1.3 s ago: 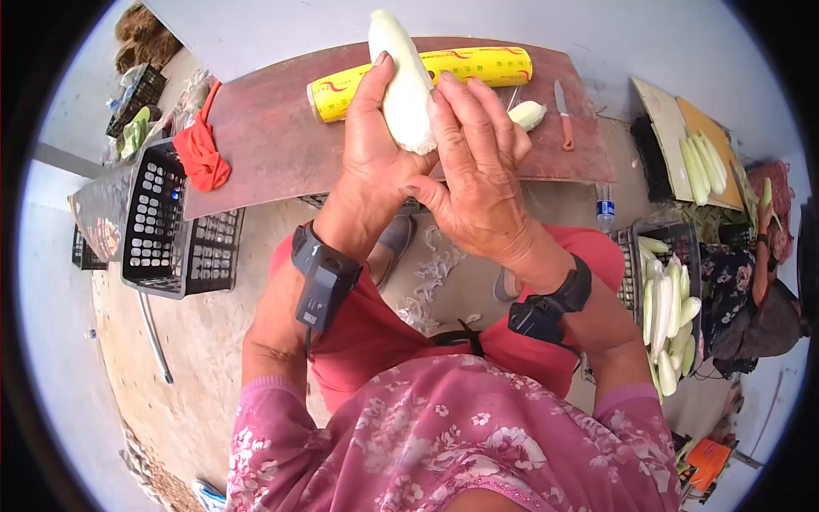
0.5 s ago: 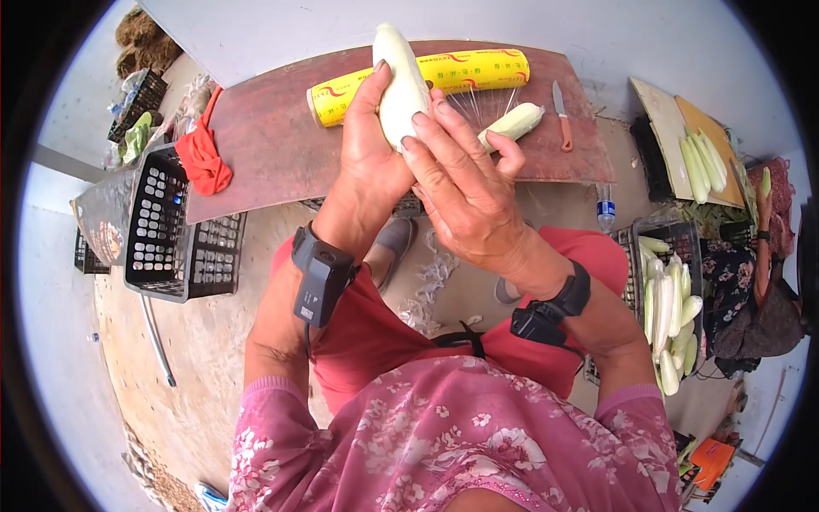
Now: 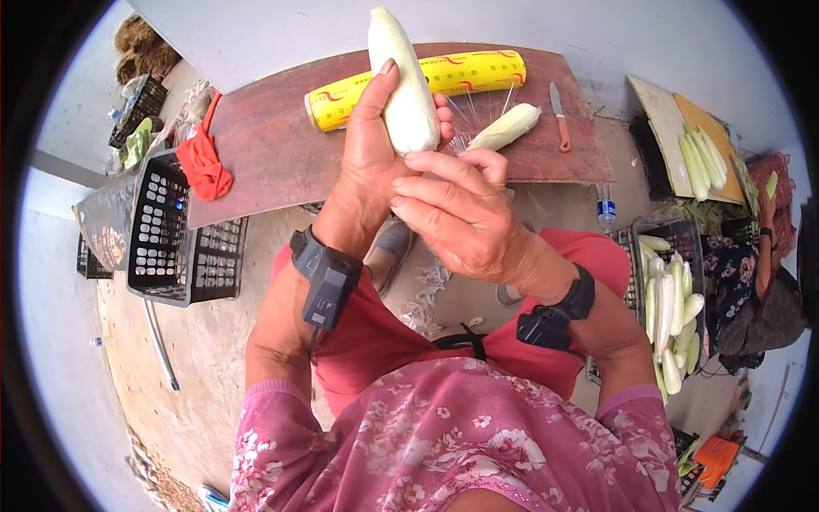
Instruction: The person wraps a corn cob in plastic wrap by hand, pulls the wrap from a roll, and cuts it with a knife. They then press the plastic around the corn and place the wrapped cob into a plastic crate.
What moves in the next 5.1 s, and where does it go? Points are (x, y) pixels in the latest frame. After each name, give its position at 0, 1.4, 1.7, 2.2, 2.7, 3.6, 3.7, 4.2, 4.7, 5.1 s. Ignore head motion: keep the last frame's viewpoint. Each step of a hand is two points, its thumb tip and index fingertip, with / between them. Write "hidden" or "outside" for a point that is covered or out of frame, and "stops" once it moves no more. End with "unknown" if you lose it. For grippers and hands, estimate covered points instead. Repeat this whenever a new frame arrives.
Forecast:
pale corn cob in plastic wrap: (404, 83) (409, 87) (410, 83) (422, 75) (414, 85) (413, 98) (412, 96) (414, 93) (420, 92) (475, 121)
left hand: (386, 68)/(427, 82) (386, 67)/(432, 82) (400, 66)/(432, 80) (451, 81)/(436, 84) (410, 70)/(436, 84) (382, 70)/(432, 80) (386, 71)/(435, 79) (382, 73)/(433, 72) (391, 70)/(447, 82) (442, 84)/(509, 112)
right hand: (421, 223)/(408, 196) (431, 174)/(441, 153) (456, 140)/(462, 130) (469, 151)/(475, 146) (450, 156)/(456, 148) (425, 207)/(414, 181) (426, 191)/(431, 134) (436, 169)/(426, 121) (412, 224)/(396, 187) (550, 77)/(497, 85)

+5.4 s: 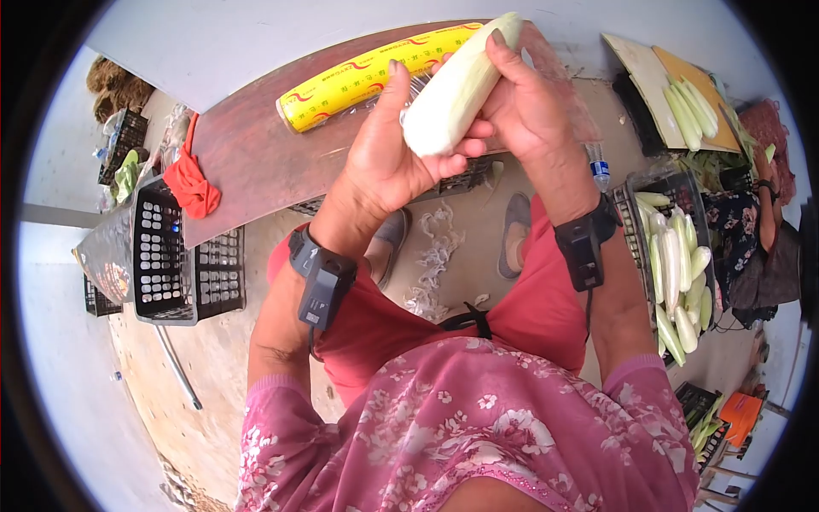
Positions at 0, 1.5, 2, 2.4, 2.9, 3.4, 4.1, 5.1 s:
pale corn cob in plastic wrap: (459, 87) (493, 78) (500, 78) (519, 70) (515, 69) stops
left hand: (386, 65)/(478, 91) (488, 118)/(468, 89) (470, 127)/(469, 84) (470, 126)/(435, 104) (469, 104)/(453, 101) (426, 80)/(422, 74) (432, 110)/(439, 97) (440, 133)/(433, 132)
right hand: (497, 36)/(460, 41) (517, 40)/(508, 36) (527, 30)/(512, 25) (569, 24)/(551, 24) (547, 33)/(533, 29) (547, 35)/(533, 28) (536, 35)/(526, 29) (533, 36)/(526, 24)

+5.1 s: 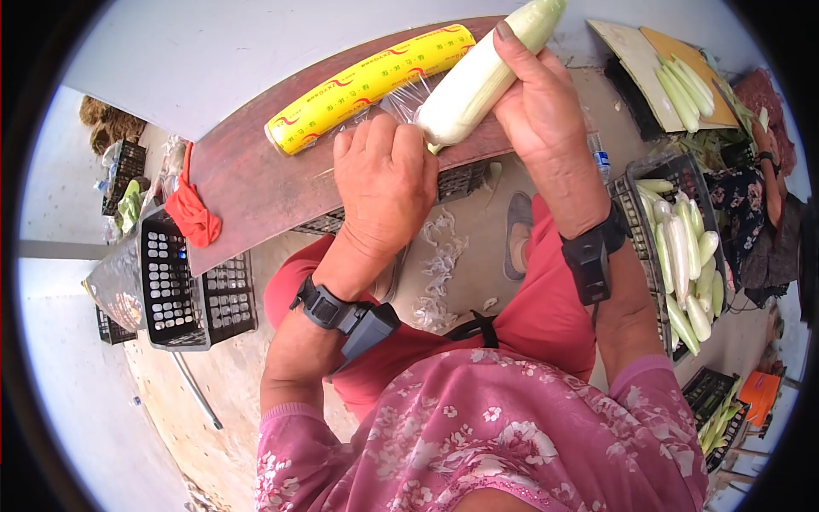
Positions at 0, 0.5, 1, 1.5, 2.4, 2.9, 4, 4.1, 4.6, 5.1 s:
pale corn cob in plastic wrap: (485, 74) (487, 70) (482, 71) (484, 69) (489, 73) (469, 76) (489, 97) (490, 102) (478, 100) (511, 132)
left hand: (422, 149)/(413, 150) (429, 144)/(439, 143) (402, 117)/(415, 124) (398, 108)/(410, 119) (432, 142)/(444, 144) (473, 117)/(447, 92) (480, 197)/(473, 147) (486, 219)/(481, 145) (492, 195)/(465, 134) (493, 230)/(493, 204)
right hand: (507, 35)/(500, 22) (526, 27)/(501, 17) (518, 30)/(494, 17) (520, 28)/(497, 17) (511, 30)/(504, 23) (452, 58)/(456, 46) (531, 21)/(487, 15) (512, 31)/(483, 28) (506, 41)/(468, 42) (593, 32)/(452, 33)

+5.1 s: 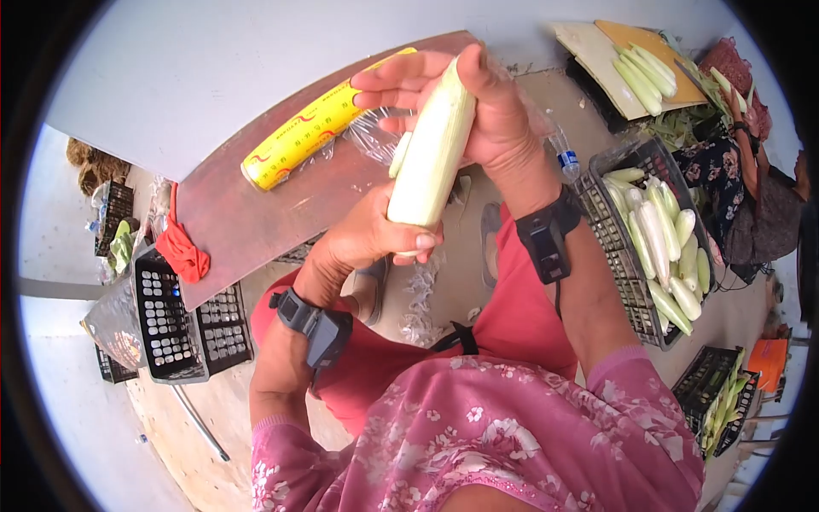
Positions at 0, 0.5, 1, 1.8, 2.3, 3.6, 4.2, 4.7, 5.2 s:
pale corn cob in plastic wrap: (434, 147) (442, 134) (445, 140) (443, 143) (435, 127) (432, 124) (453, 119) (440, 121) (453, 108)
left hand: (433, 238)/(439, 215) (447, 216)/(435, 161) (447, 206)/(410, 137) (436, 203)/(413, 151) (435, 191)/(402, 133) (433, 182)/(378, 128) (380, 140)/(364, 117) (433, 192)/(399, 139) (453, 176)/(434, 141)
right hand: (485, 39)/(372, 69) (493, 20)/(461, 28) (488, 29)/(471, 25) (547, 35)/(519, 30) (501, 36)/(459, 52) (494, 40)/(478, 52) (509, 32)/(497, 42) (478, 35)/(468, 47) (457, 57)/(452, 65)

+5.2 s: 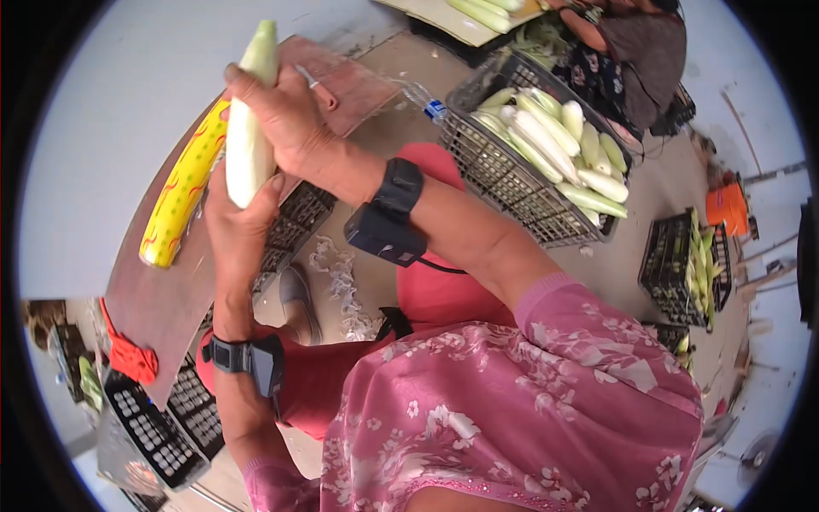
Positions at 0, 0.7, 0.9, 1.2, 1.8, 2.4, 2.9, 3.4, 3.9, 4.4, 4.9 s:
pale corn cob in plastic wrap: (252, 118) (321, 115) (327, 116) (335, 138) (377, 173) (364, 181) (375, 169) (385, 165) (406, 132) (412, 152) (405, 151)
left hand: (278, 177)/(256, 154) (294, 184)/(262, 131) (295, 184)/(266, 131) (314, 199)/(291, 138) (341, 206)/(346, 179) (318, 180)/(345, 178) (367, 221)/(337, 162) (368, 201)/(319, 150) (323, 183)/(325, 166) (329, 116)/(354, 122) (332, 133)/(335, 130)
right hand: (230, 74)/(240, 81) outside (389, 65)/(392, 1) (392, 125)/(358, 79) (463, 110)/(458, 102) (421, 173)/(393, 133) (442, 149)/(411, 129) (449, 154)/(423, 130) (453, 161)/(444, 137) (469, 168)/(455, 142) (466, 165)/(449, 136)

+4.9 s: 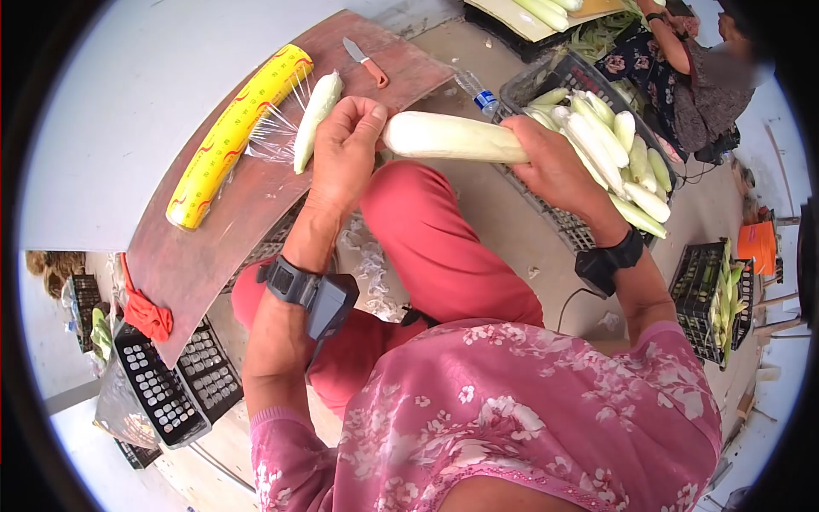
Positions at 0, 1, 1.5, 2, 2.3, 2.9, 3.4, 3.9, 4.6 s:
pale corn cob in plastic wrap: (459, 138) (463, 136) (464, 135) (457, 130) (457, 134) (456, 135) (447, 138) (444, 142) (479, 160)
left hand: (385, 110)/(388, 107) (390, 120)/(387, 126) (383, 122)/(389, 126) (358, 100)/(389, 101) (381, 107)/(415, 129) (369, 104)/(409, 118) (391, 137)/(408, 127) (407, 138)/(405, 119) (468, 185)/(485, 108)
right hand: (520, 162)/(507, 130) (527, 156)/(513, 122) (526, 152)/(515, 120) (514, 153)/(512, 122) (508, 163)/(505, 128) (501, 175)/(504, 137) (495, 183)/(497, 145) (495, 186)/(496, 148) (495, 189)/(503, 157)

